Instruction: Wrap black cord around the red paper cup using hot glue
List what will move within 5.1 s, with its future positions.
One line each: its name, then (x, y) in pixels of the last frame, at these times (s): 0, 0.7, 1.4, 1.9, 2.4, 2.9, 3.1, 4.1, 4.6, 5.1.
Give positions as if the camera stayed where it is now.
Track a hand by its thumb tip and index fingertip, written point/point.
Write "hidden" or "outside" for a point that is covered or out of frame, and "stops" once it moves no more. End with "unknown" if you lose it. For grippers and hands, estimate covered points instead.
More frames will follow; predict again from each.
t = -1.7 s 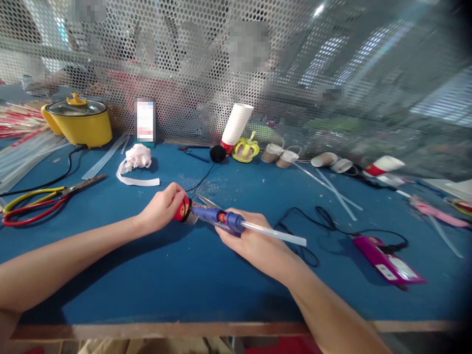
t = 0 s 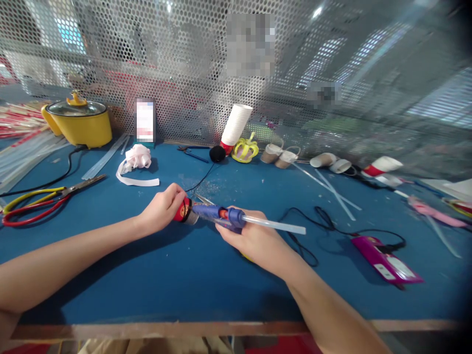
red paper cup: (184, 209) (186, 211) (185, 210) (192, 215) (190, 215) (195, 225) (196, 228) (194, 222) stops
blue hot glue gun: (226, 216) (222, 206) (244, 185) (246, 192) stops
black cord: (201, 181) (201, 181) (201, 181) (201, 181) (206, 191) (206, 195) (206, 196) (204, 186) stops
left hand: (184, 192)/(183, 200) (184, 193)/(184, 200) (183, 194)/(182, 200) (187, 202)/(189, 205) (188, 198)/(190, 197) (192, 208)/(190, 209) (192, 211)/(189, 212) (188, 209)/(186, 209) (188, 208)/(187, 210) (189, 204)/(186, 207)
right hand: (221, 223)/(224, 228) (218, 213)/(223, 222) (238, 186)/(243, 195) (206, 182)/(203, 199) (206, 178)/(205, 187) (206, 178)/(207, 189) (203, 180)/(205, 191) (196, 190)/(197, 201) (198, 187)/(200, 200) (194, 191)/(200, 204)

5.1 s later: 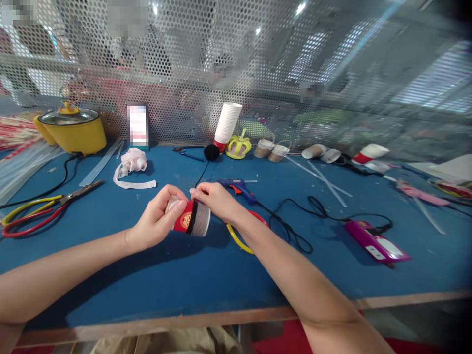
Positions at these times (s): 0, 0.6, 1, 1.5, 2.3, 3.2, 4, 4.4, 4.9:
red paper cup: (190, 217) (180, 204) (185, 206) (191, 216) (189, 212) (187, 207) stops
blue hot glue gun: (239, 187) (239, 187) (239, 187) (239, 187) (236, 184) (231, 198) (226, 204) stops
left hand: (185, 202)/(182, 205) (178, 182)/(176, 187) (183, 191)/(183, 189) (191, 205)/(196, 200) (187, 205)/(190, 203) (183, 200)/(186, 197) stops
right hand: (190, 190)/(196, 202) (195, 186)/(197, 192) (193, 206)/(193, 195) (207, 189)/(194, 192) (239, 186)/(239, 185) (223, 208)/(231, 218) (220, 214)/(221, 218) (220, 215)/(221, 219) (220, 216)/(225, 224)

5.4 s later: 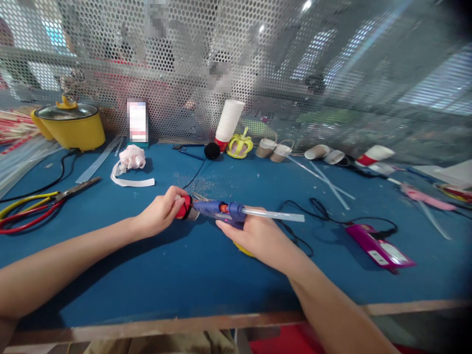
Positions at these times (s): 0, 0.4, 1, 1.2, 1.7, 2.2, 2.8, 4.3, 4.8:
blue hot glue gun: (225, 211) (224, 212) (223, 213) (223, 214) (228, 204) (228, 202) (227, 201) (236, 179) (244, 185)
left hand: (183, 199)/(185, 197) (182, 199)/(185, 197) (182, 199)/(186, 198) (182, 199)/(186, 198) (182, 204)/(186, 201) (182, 206)/(186, 203) stops
right hand: (219, 219)/(223, 226) (220, 221)/(224, 226) (220, 222)/(221, 226) (220, 223)/(221, 226) (221, 214)/(224, 223) (220, 212)/(226, 223) (220, 212)/(227, 223) (233, 180)/(238, 188) (190, 181)/(191, 188)

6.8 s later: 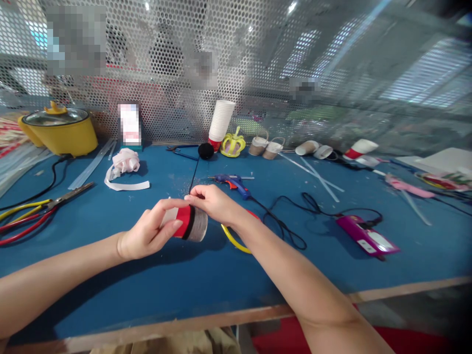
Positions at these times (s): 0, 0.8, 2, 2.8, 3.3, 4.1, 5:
red paper cup: (186, 222) (186, 213) (182, 214) (179, 209) (178, 207) stops
blue hot glue gun: (233, 182) (233, 182) (233, 182) (229, 185) (217, 204) (213, 214) (211, 217)
left hand: (177, 221)/(186, 203) (177, 218)/(185, 193) (178, 204)/(182, 203) (175, 200)/(180, 198) (175, 197)/(180, 198) stops
right hand: (180, 199)/(193, 205) (195, 181)/(189, 203) (227, 174)/(224, 174) (224, 201)/(222, 194) (211, 215)/(214, 223) (211, 220)/(213, 225) (210, 223)/(214, 228)

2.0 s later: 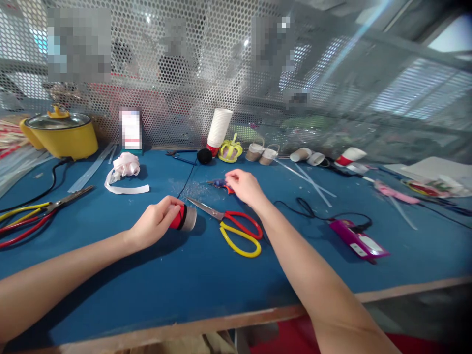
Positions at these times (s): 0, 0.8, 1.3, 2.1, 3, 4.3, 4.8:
red paper cup: (181, 217) (179, 212) (178, 211) (176, 209) (175, 209) (178, 213) (179, 213)
blue hot glue gun: (223, 184) (229, 190) (217, 208) (214, 217) (213, 220) (218, 207) (218, 206)
left hand: (178, 207)/(182, 207) (175, 203)/(179, 202) (175, 201)/(179, 201) (174, 198)/(178, 199) (174, 198)/(178, 198) (175, 208)/(180, 204) (176, 210)/(181, 207)
right hand: (225, 179)/(222, 179) (223, 205)/(220, 198) (210, 218)/(213, 226) (210, 224)/(212, 228) (209, 226)/(213, 231) (213, 218)/(215, 222) (213, 216)/(216, 223)

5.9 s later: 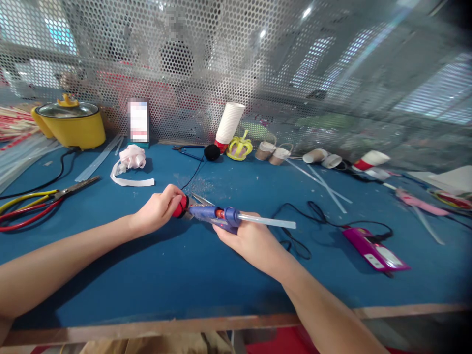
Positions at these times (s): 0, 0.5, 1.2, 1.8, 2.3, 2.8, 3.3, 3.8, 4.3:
red paper cup: (181, 206) (182, 206) (184, 208) (186, 207) (190, 213) (188, 214) (189, 219) stops
blue hot glue gun: (221, 216) (224, 207) (231, 189) (235, 183) (241, 187) stops
black cord: (193, 177) (193, 177) (193, 177) (193, 177) (190, 182) (205, 191) (203, 191) (200, 190) (200, 179)
left hand: (180, 196)/(182, 197) (180, 198)/(183, 198) (180, 204)/(185, 203) (178, 207)/(185, 206) (182, 216)/(188, 216) (181, 204)/(186, 199) (181, 207)/(187, 204) (180, 216)/(188, 212) (177, 216)/(187, 210)
right hand: (218, 224)/(219, 230) (219, 218)/(221, 225) (220, 201)/(227, 206) (233, 184)/(244, 193) (183, 187)/(184, 191) (208, 177)/(215, 177) (207, 175)/(208, 171) (198, 182)/(198, 180) (191, 192)/(190, 190)

